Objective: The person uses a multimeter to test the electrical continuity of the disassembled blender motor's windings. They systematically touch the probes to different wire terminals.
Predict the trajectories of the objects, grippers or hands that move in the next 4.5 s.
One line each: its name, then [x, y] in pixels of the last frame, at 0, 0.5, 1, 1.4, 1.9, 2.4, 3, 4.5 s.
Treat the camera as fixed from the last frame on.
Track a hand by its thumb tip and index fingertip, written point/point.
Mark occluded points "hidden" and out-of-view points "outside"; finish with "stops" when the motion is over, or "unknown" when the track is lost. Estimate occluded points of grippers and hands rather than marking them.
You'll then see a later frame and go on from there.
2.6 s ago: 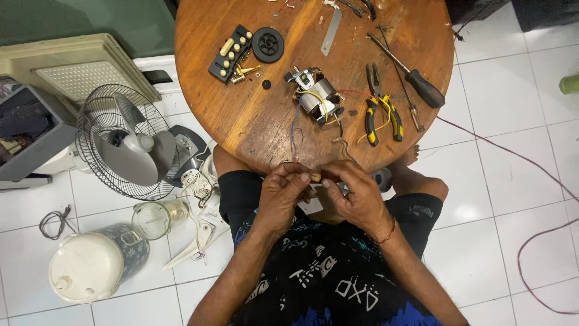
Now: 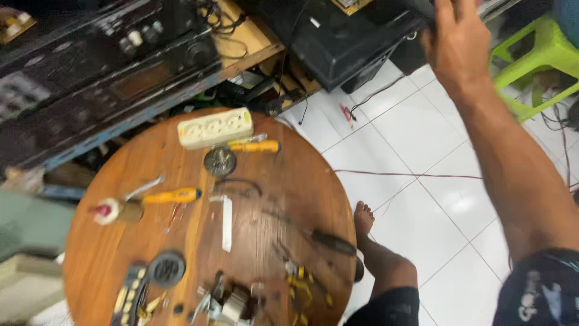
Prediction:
black analog multimeter: hidden [425, 161] [286, 214] [256, 195] stops
red test probe: hidden [377, 204] hidden hidden hidden hidden hidden [393, 267]
small cream wire connector: hidden hidden [224, 211] [228, 218] hidden hidden [294, 232] [279, 228]
right hand: [429, 34]/outside [455, 215]/[464, 183] [311, 243]/[302, 225] [268, 227]/[262, 213] [313, 247]/[330, 216] [302, 251]/[311, 250] [294, 245]/[308, 246] [383, 252]/[386, 253]

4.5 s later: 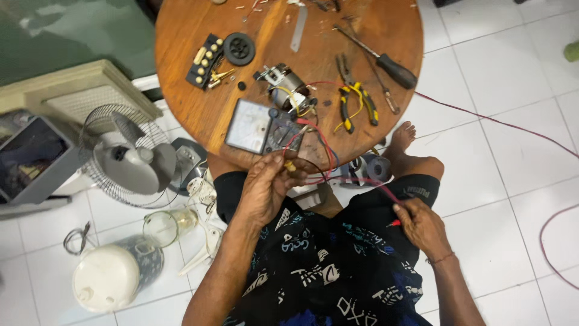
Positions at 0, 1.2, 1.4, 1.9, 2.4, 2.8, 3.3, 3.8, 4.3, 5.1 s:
black analog multimeter: [264, 130] [264, 130] [264, 130] [264, 130] [263, 130] [250, 117] [241, 117] stops
red test probe: [402, 222] [414, 233] [416, 226] [457, 220] [371, 186] [355, 179] [343, 170] [352, 160] stops
black test probe: hidden hidden hidden [439, 219] hidden hidden hidden [345, 212] [341, 211] hidden
small cream wire connector: [290, 166] hidden hidden [252, 158] stops
left hand: [281, 159]/[294, 154] [236, 158]/[238, 154] [232, 156]/[234, 151] [265, 162]/[258, 153] [291, 160]/[279, 148] [272, 155]/[264, 143] [260, 158]/[253, 144] [298, 180]/[295, 163] [316, 170]/[317, 159] [315, 168]/[315, 163]
right hand: [394, 207]/[396, 209] [416, 235]/[417, 231] [418, 232]/[418, 224] [447, 215]/[447, 205] [349, 182]/[349, 176] [336, 175]/[336, 174] [329, 164]/[334, 160] [332, 146]/[334, 151] [330, 146]/[331, 148] [323, 157]/[324, 154]

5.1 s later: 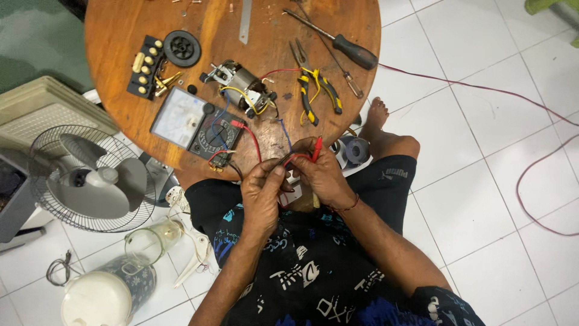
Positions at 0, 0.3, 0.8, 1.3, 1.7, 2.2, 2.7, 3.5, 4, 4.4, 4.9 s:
red test probe: [317, 154] [326, 164] [314, 132] [318, 128] [311, 123] [313, 124] [324, 123] [308, 137] [310, 137] [349, 133] [322, 156]
yellow and black pliers: [313, 83] [313, 83] [313, 83] [313, 83] [313, 83] [313, 83] [308, 80] [301, 76] stops
left hand: [282, 168]/[282, 162] [278, 171]/[284, 165] [265, 160]/[271, 154] [262, 151]/[266, 143] [248, 158]/[252, 150] [243, 163]/[247, 156] [271, 144]/[274, 134] [274, 139]/[278, 130] [281, 139]/[280, 130] [273, 143]/[275, 139] [279, 119]/[278, 110]
right hand: [289, 154]/[291, 151] [305, 161]/[303, 156] [300, 127]/[302, 119] [299, 124]/[303, 113] [301, 123]/[301, 108] [298, 113]/[299, 108] [291, 119]/[293, 115] [282, 134]/[285, 130] [284, 137]/[288, 129] [321, 125]/[320, 121] [300, 155]/[297, 150]

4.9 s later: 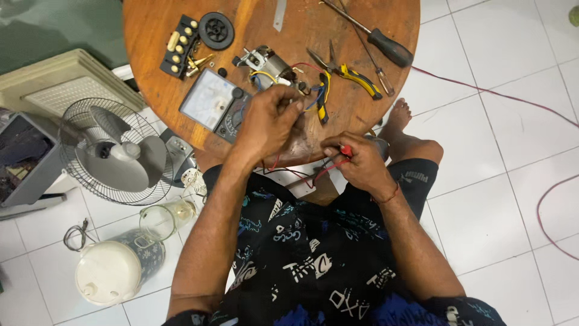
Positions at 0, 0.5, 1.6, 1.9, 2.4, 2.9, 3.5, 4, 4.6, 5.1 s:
red test probe: [346, 151] [332, 144] [353, 117] [354, 117] [351, 114] [350, 113] [362, 113] [355, 116] [356, 118] [380, 152]
left hand: [308, 110]/[308, 100] [313, 131]/[317, 124] [253, 103]/[236, 98] [282, 99]/[293, 89] [283, 108]/[279, 109] [287, 137]/[274, 127] [308, 137]/[311, 132] [303, 140]/[303, 132] [310, 145]/[311, 139] [296, 170]/[302, 155]
right hand: [325, 148]/[322, 143] [311, 143]/[312, 125] [330, 113]/[329, 106] [329, 113]/[329, 106] [329, 112]/[329, 106] [329, 111]/[330, 105] [331, 116]/[330, 109] [333, 116]/[332, 112] [335, 112]/[336, 100] [361, 136]/[354, 133]

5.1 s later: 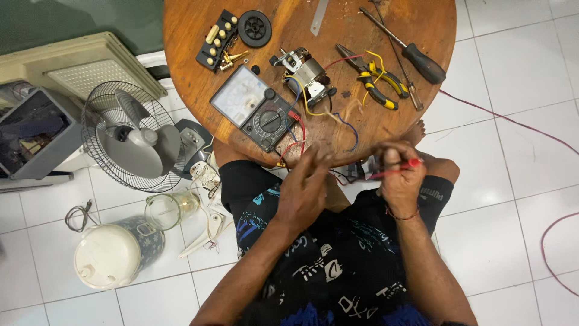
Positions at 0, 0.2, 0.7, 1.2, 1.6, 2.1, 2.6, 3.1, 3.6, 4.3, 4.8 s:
red test probe: [407, 166] [418, 176] [391, 185] [393, 180] [365, 195] [371, 221] [350, 201] [329, 195] [326, 197] [335, 180] [358, 214]
black test probe: hidden hidden [368, 193] [367, 191] [359, 191] [347, 192] [334, 193] [340, 190] [336, 191] [355, 192] [337, 181]
small cream wire connector: [282, 163] [282, 163] [287, 171] [288, 179] [300, 187] [309, 191] [312, 169] [318, 172] [318, 177] [317, 169] [315, 167]
left hand: [321, 174]/[330, 160] [285, 183]/[278, 174] [290, 173]/[285, 167] [293, 181]/[286, 165] [304, 192]/[305, 182] [304, 188]/[309, 182] [303, 167]/[313, 162] [311, 168]/[320, 162] [312, 174]/[316, 167] [315, 167]/[321, 166] [310, 162]/[317, 159]
right hand: [389, 148]/[381, 145] [406, 160]/[386, 161] [375, 170]/[362, 173] [376, 167]/[356, 172] [349, 196]/[341, 204] [348, 224]/[342, 218] [344, 201]/[341, 186] [339, 199]/[340, 188] [337, 198]/[338, 183] [339, 193]/[341, 182] [356, 194]/[351, 183]

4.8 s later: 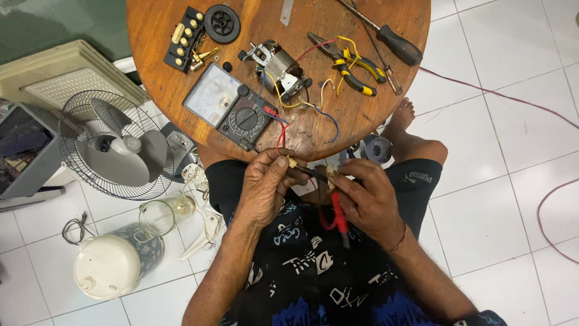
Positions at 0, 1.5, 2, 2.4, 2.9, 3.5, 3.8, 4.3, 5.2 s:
red test probe: [337, 206] [345, 187] [392, 163] [368, 172] [350, 170] [343, 176] [345, 176] [377, 180] [345, 157]
black test probe: [315, 175] [291, 168] [294, 175] [304, 184] [311, 186] [312, 188] [311, 189] [303, 186] [302, 184]
small cream wire connector: [291, 162] [266, 161] [267, 165] [287, 170] [296, 174] [301, 173] [300, 174] [288, 175] [290, 176]
left hand: [287, 158]/[294, 154] [260, 157]/[264, 150] [259, 159]/[265, 154] [279, 163]/[285, 159] [295, 168]/[301, 161] [298, 167]/[303, 160] [288, 170]/[301, 156] [284, 171]/[288, 164] [283, 169]/[288, 164]
right hand: [335, 186]/[328, 175] [345, 196]/[341, 184] [396, 148]/[382, 157] [357, 170]/[354, 172] [333, 171]/[341, 165] [323, 177]/[332, 173] [327, 177]/[335, 172] [360, 183]/[364, 176] [323, 150]/[325, 145]

